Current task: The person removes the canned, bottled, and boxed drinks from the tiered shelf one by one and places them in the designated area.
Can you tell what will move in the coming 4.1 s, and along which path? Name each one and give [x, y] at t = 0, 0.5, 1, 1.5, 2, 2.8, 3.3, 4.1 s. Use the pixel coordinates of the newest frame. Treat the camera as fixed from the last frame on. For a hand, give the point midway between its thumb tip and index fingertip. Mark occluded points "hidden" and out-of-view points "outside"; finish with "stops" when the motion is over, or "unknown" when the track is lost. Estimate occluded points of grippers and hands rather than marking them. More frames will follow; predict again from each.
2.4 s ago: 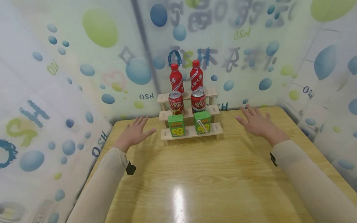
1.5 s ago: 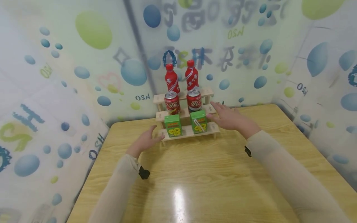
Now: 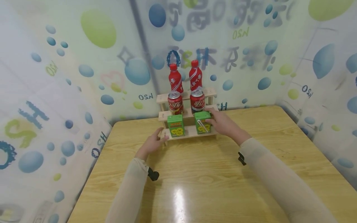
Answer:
green drink carton with straw: [202, 123] [219, 116] [229, 115] [230, 118] [231, 120] [230, 119] [229, 115] [228, 116]
right hand: [202, 114] [219, 109] [230, 108] [231, 112] [231, 113] [231, 112] [230, 108] [212, 88]

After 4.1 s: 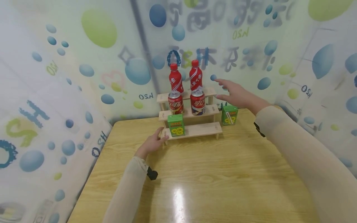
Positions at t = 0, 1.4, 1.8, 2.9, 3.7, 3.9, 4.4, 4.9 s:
red cola can: [198, 102] [197, 103] [197, 102] [197, 102] [208, 100] [214, 98] [230, 95] [243, 94]
right hand: [212, 88] [190, 97] [193, 94] [192, 93] [204, 93] [211, 90] [227, 87] [241, 86]

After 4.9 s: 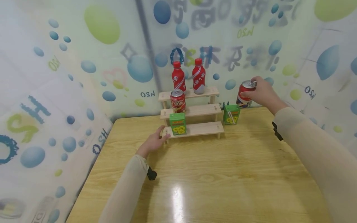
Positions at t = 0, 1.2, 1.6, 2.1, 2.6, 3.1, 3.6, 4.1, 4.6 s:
red cola can: [246, 94] [248, 110] [248, 111] [248, 112] stops
right hand: [244, 85] [248, 103] [247, 105] [247, 106] [248, 107] [247, 108] [248, 101] [226, 85] [196, 92]

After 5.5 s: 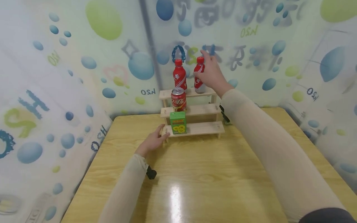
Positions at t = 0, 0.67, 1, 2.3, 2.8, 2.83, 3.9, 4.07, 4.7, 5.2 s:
red plastic drink bottle: [200, 75] [199, 75] [199, 75] [245, 61] [280, 72] [281, 74] [282, 103] [281, 105] [276, 112] [275, 113]
right hand: [195, 61] [193, 63] [194, 64] [240, 49] [277, 59] [278, 60] [279, 91] [277, 94] [272, 102] [274, 103]

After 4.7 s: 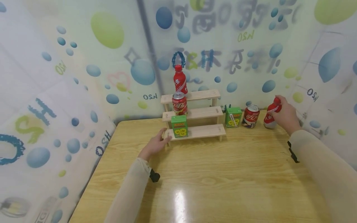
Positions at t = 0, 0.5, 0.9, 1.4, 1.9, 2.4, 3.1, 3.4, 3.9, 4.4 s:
green drink carton with yellow flowers: [180, 126] [180, 126] [180, 126] [180, 126] [180, 126] [180, 126] [179, 126] [179, 126] [180, 127] [192, 126]
right hand: [271, 103] [272, 104] [271, 98] [248, 90] [204, 99] [179, 112] [176, 118] [176, 118] [178, 122] [191, 121]

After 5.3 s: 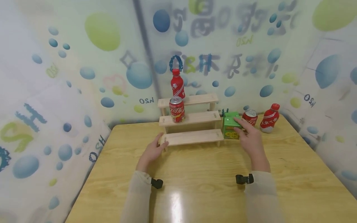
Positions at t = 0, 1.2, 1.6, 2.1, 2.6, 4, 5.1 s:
green drink carton with yellow flowers: [231, 126] [235, 136] stops
red cola can: [177, 110] [177, 110] [177, 110] [177, 110] [177, 110] [177, 110] [223, 104]
right hand: [232, 122] [239, 129] [241, 123] [211, 103] [177, 97] [172, 103] [219, 96]

